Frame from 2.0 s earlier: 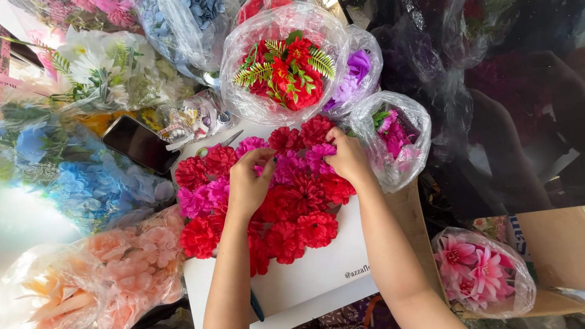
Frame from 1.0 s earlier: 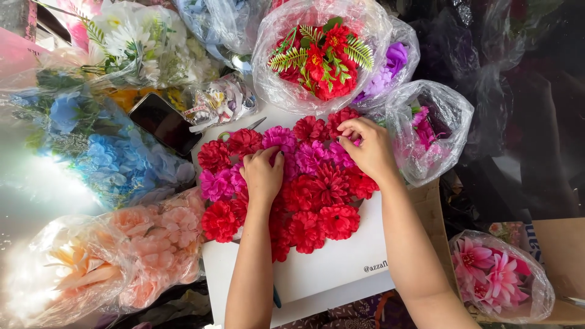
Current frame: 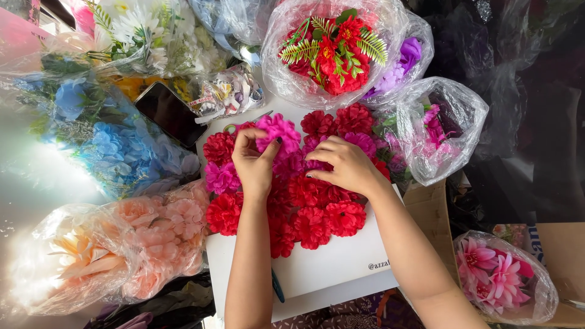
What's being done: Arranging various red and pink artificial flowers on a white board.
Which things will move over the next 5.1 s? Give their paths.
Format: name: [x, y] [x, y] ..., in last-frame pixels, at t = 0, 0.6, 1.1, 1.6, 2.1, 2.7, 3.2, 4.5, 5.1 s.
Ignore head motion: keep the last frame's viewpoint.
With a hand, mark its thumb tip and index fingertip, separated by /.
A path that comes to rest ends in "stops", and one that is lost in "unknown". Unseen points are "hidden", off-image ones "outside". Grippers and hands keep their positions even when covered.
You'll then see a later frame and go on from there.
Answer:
magenta artificial carnation: [278, 134] [290, 161] [294, 198] [306, 199] stops
red artificial carnation: [308, 190] [306, 193] [315, 166] [325, 136] [327, 134] [323, 137] [274, 137] [184, 137] [290, 139]
left hand: [278, 136]/[267, 131] [291, 168]/[293, 159] [291, 202]/[288, 201] [302, 199]/[295, 199] [302, 194]/[296, 193] [298, 173]/[297, 174] [270, 138]/[263, 122] [181, 147]/[163, 133] [277, 138]/[283, 113]
right hand: [311, 173]/[309, 160] [307, 195]/[306, 178] [314, 179]/[304, 177] [334, 132]/[339, 130] [336, 132]/[341, 131] [330, 136]/[336, 132] [304, 161]/[299, 141] [344, 124]/[337, 123] [338, 126]/[331, 124]

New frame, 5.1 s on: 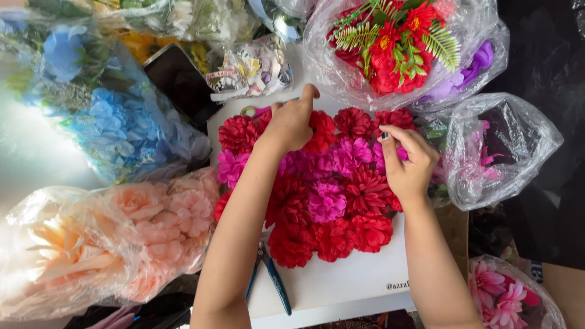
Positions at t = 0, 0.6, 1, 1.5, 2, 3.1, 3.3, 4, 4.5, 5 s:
magenta artificial carnation: [232, 167] [232, 167] [232, 167] [232, 167] [232, 167] [232, 167] [232, 167] [237, 168] [236, 161] [267, 173]
left hand: [303, 128]/[315, 100] [307, 130]/[319, 110] [297, 149]/[290, 150] [313, 157]/[302, 155] [309, 162]/[306, 155] [224, 156]/[216, 148] [224, 172]/[208, 149] [231, 173]/[228, 169] [229, 172]/[215, 162] [258, 183]/[245, 178]
right hand: [387, 132]/[379, 129] [365, 137]/[362, 122] [343, 156]/[337, 140] [343, 159]/[337, 143] [344, 160]/[336, 143] [342, 160]/[334, 146] [343, 158]/[336, 150] [321, 181]/[311, 178] [322, 237]/[310, 224] [322, 241]/[314, 230]

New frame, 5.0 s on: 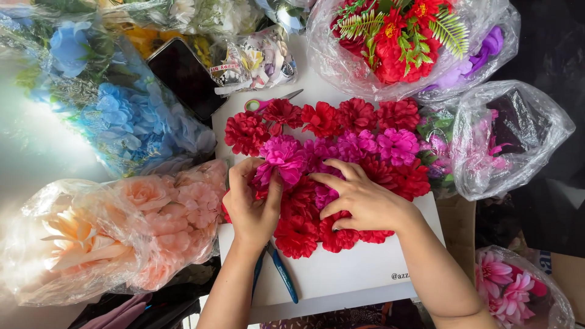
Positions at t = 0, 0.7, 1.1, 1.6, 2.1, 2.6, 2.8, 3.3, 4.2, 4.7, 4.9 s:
magenta artificial carnation: [282, 160] [223, 170] [256, 242] [298, 240] [300, 236] stops
red artificial carnation: [297, 235] [297, 235] [297, 235] [361, 135] [352, 145] [322, 164] [297, 178] [230, 152] [246, 153] stops
magenta artificial carnation: [398, 146] [398, 146] [398, 146] [398, 146] [398, 146] [398, 146] [398, 146] [398, 146] [398, 146] [405, 142] [412, 137]
left hand: [272, 171]/[259, 165] [224, 168]/[208, 152] [256, 239]/[248, 224] [290, 233]/[307, 223] [293, 225]/[311, 214] [272, 182]/[266, 181] [301, 205]/[296, 163] [225, 156]/[223, 143] [239, 154]/[228, 138] [298, 190]/[291, 168] [344, 204]/[346, 186]
right hand: [335, 229]/[326, 218] [302, 253]/[300, 230] [304, 230]/[302, 239] [365, 151]/[371, 144] [358, 155]/[363, 149] [340, 173]/[334, 174] [314, 194]/[307, 199] [318, 187]/[309, 183] [402, 128]/[410, 124] [423, 142]/[428, 122] [430, 139]/[434, 119]

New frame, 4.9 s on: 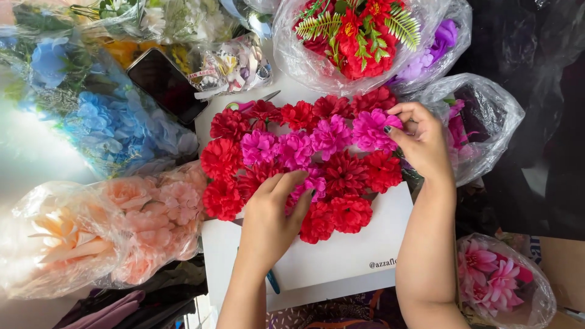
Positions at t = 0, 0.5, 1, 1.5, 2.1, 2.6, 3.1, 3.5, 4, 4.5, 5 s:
magenta artificial carnation: [376, 130] [365, 136] [357, 137] [355, 138] [355, 136] [329, 161] [272, 142] [276, 146] [316, 182] [349, 218] [343, 214]
red artificial carnation: [350, 213] [350, 213] [350, 213] [350, 213] [350, 213] [350, 213] [350, 213] [347, 211] [375, 125] [382, 132] [366, 134]
left hand: [308, 193]/[309, 176] [302, 159]/[301, 147] [300, 154]/[295, 155] [283, 135]/[263, 113] [273, 138]/[257, 128] [328, 176]/[327, 146] [268, 148]/[266, 134] [276, 149]/[271, 142] [305, 189]/[312, 171] [337, 216]/[338, 214] [320, 172]/[325, 169]
right hand: [392, 130]/[393, 111] [363, 145]/[366, 130] [362, 140]/[358, 122] [357, 140]/[355, 126] [355, 138]/[357, 125] [331, 174]/[336, 145] [339, 209]/[335, 202] [340, 206]/[336, 200] [375, 128]/[391, 95] [382, 127]/[386, 102] [372, 136]/[379, 115]

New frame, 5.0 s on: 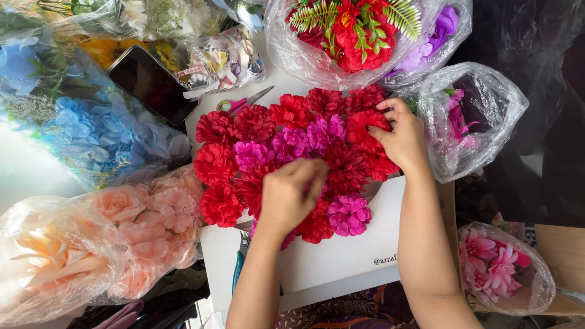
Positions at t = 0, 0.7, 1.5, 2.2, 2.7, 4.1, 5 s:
left hand: [324, 173]/[329, 170] [240, 142]/[244, 141] [246, 144]/[248, 142] [287, 163]/[287, 162] [240, 141]/[238, 131] [214, 140]/[217, 135] [213, 141]/[217, 135]
right hand: [375, 131]/[381, 109] [377, 129]/[381, 112] [371, 119]/[370, 108] [346, 144]/[329, 144] [331, 139]/[320, 119] [299, 121]/[294, 103] [293, 117]/[295, 104]

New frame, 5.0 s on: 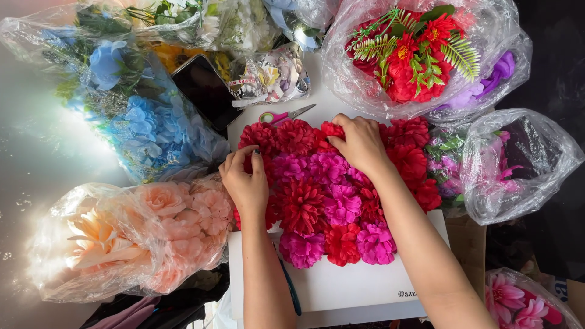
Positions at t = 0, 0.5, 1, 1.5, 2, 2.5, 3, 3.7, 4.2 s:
left hand: [253, 155]/[257, 150] [274, 161]/[275, 152] [365, 136]/[349, 123] [356, 132]/[353, 130] [363, 140]/[359, 134] [364, 138]/[360, 135] [357, 140]/[354, 138] [362, 175]/[370, 179] [378, 203]/[374, 196]
right hand: [331, 141]/[334, 128] [421, 135]/[411, 136] [417, 138]/[396, 138] [408, 137]/[418, 119] [402, 135]/[414, 134] [406, 139]/[413, 142] [402, 139]/[408, 140] [415, 158]/[410, 154] [402, 159]/[395, 164]

